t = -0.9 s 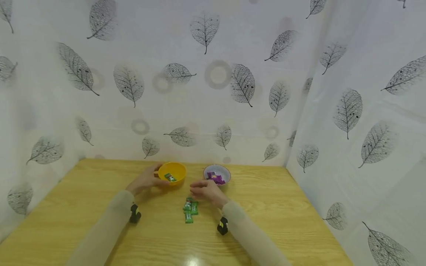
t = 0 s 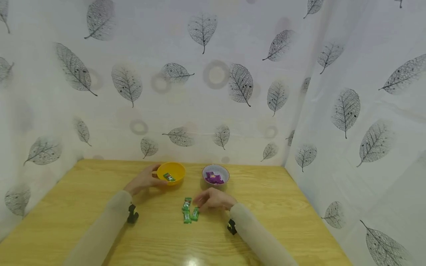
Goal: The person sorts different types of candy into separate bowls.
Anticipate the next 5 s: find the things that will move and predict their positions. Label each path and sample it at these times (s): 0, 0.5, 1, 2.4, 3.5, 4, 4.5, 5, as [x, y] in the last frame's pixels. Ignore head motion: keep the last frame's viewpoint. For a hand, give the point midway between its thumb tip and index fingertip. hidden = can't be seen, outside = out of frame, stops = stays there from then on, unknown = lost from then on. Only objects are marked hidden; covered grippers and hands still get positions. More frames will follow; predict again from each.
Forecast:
green wrapped candy: [195, 214] [196, 214] [197, 214] [186, 188] [180, 173] [173, 178] stops
right hand: [196, 208] [197, 214] [198, 214] [185, 189] [180, 173] [180, 172] [184, 176] [186, 190]

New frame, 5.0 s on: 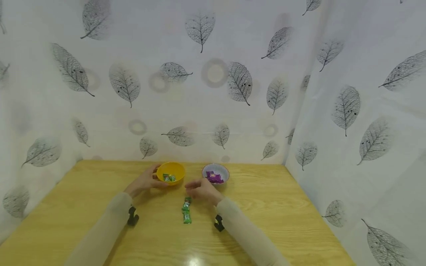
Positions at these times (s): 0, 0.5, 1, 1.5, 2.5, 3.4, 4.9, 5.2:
green wrapped candy: [186, 204] [186, 204] [186, 205] [185, 205] [181, 199] [180, 173] hidden hidden
right hand: [186, 190] [188, 199] [187, 204] [187, 207] [186, 198] [184, 173] [183, 188] [186, 203]

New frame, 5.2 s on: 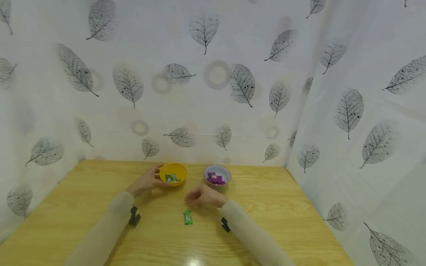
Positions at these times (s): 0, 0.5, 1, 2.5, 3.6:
green wrapped candy: [188, 217] [188, 217] [185, 216] [185, 183] [184, 173]
right hand: [187, 204] [187, 214] [188, 216] [186, 185] [184, 174]

